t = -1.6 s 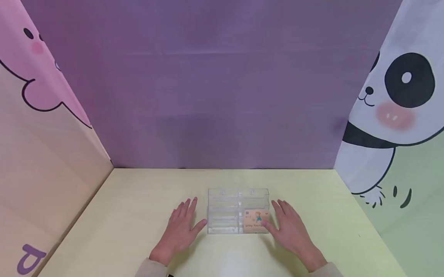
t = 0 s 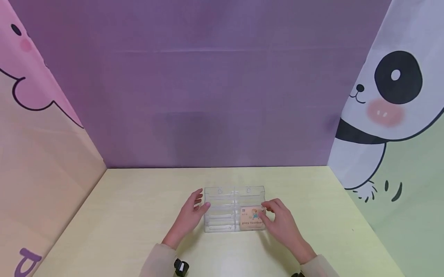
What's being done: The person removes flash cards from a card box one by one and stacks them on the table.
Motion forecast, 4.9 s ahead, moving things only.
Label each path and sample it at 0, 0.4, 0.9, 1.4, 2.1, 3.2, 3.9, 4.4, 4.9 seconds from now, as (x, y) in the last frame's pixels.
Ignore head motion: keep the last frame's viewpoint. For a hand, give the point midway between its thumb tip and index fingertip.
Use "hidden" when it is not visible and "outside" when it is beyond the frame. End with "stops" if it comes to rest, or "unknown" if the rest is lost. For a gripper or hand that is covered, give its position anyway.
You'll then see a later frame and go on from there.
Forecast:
pink "play football" flash card: (253, 218) (253, 218) (253, 218) (253, 218) (252, 218) (253, 213) (253, 208) (255, 207) (257, 207)
right hand: (253, 208) (252, 208) (251, 208) (252, 209) (251, 209) (251, 203) (253, 198) (255, 196) (257, 197)

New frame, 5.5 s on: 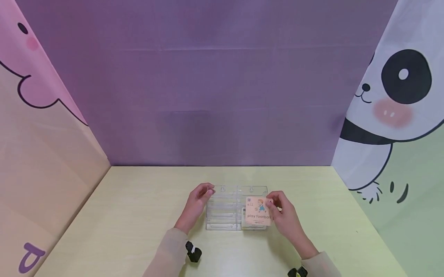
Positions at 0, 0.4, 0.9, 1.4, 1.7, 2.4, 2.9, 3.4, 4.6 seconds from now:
pink "play football" flash card: (259, 211) (258, 213) (257, 215) (257, 218) (256, 221) (253, 229) (252, 234) (249, 239) (246, 252)
right hand: (260, 199) (259, 201) (259, 202) (258, 205) (257, 207) (253, 214) (250, 219) (247, 224) (243, 236)

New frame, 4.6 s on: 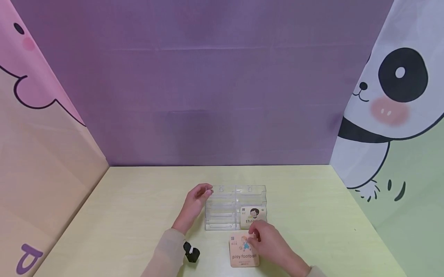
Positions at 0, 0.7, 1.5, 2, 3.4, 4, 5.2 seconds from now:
right hand: (242, 236) (239, 239) (238, 240) (237, 241) (242, 234) (246, 225) (251, 213)

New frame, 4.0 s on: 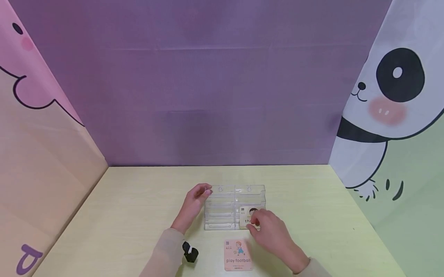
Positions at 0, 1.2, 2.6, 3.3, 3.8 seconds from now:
right hand: (244, 224) (249, 212) (252, 206) stops

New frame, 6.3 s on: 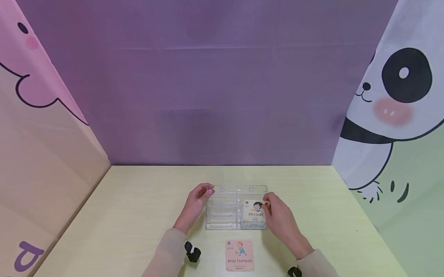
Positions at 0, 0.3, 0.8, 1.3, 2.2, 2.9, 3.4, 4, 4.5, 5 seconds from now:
white "throat" flash card: (256, 212) (257, 211) (258, 209) (258, 209) (257, 214) (253, 218) (251, 221) (250, 225) (247, 231) (245, 239)
right hand: (256, 202) (257, 201) (258, 201) (259, 201) (257, 203) (254, 206) (252, 209) (251, 213) (247, 218) (245, 224)

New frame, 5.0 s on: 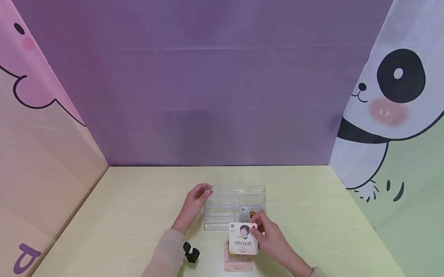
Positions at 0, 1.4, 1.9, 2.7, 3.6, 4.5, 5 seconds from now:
white "throat" flash card: (243, 239) (239, 251) (238, 253) stops
right hand: (243, 224) (237, 235) (237, 238) (237, 240) (237, 241) (239, 234) (241, 230)

